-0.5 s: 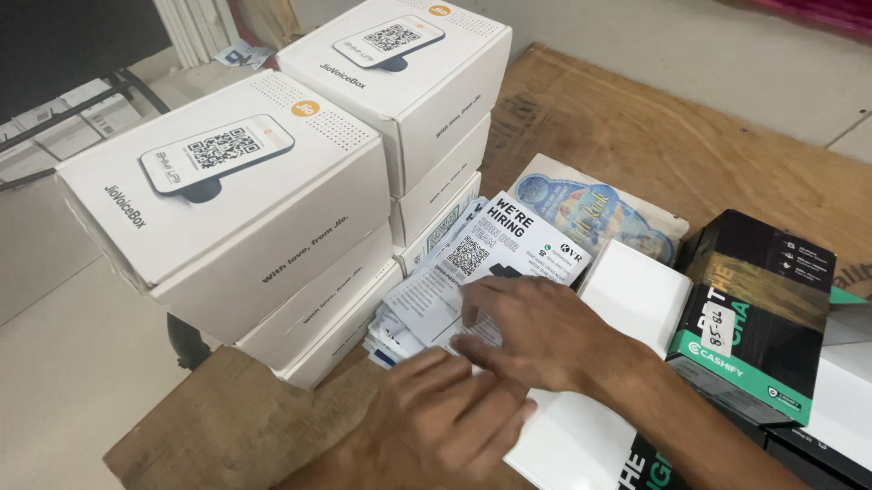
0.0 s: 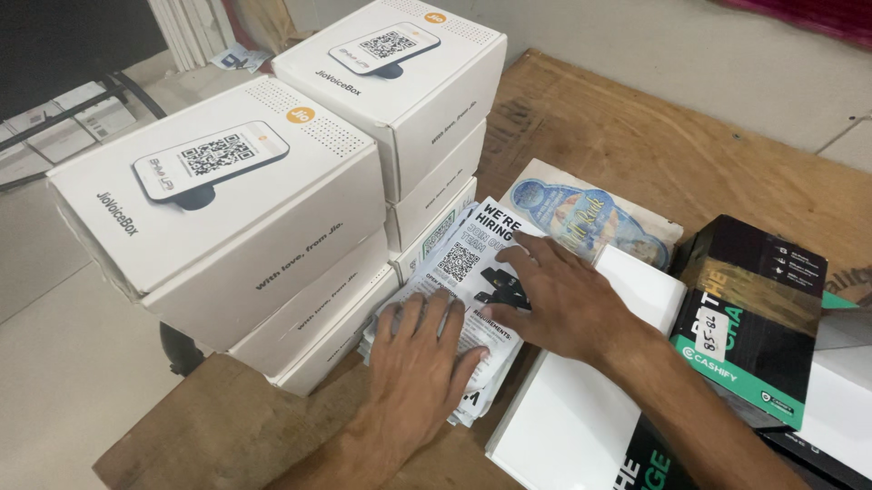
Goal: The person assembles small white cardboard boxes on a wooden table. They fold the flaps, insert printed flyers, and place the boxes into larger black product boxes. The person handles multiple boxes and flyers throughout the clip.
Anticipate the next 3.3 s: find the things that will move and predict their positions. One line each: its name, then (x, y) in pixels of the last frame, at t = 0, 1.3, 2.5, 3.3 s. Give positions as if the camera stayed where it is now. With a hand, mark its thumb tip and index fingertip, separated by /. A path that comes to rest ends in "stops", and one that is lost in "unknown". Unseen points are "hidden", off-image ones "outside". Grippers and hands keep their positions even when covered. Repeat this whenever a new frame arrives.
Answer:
stack of printed hiring flyers: (463, 297) (482, 299) (510, 314) (510, 314)
left hand: (479, 351)/(457, 304) (495, 361)/(467, 290) outside/(824, 440) outside/(790, 469)
right hand: (488, 314)/(499, 251) (497, 328)/(508, 257) outside outside

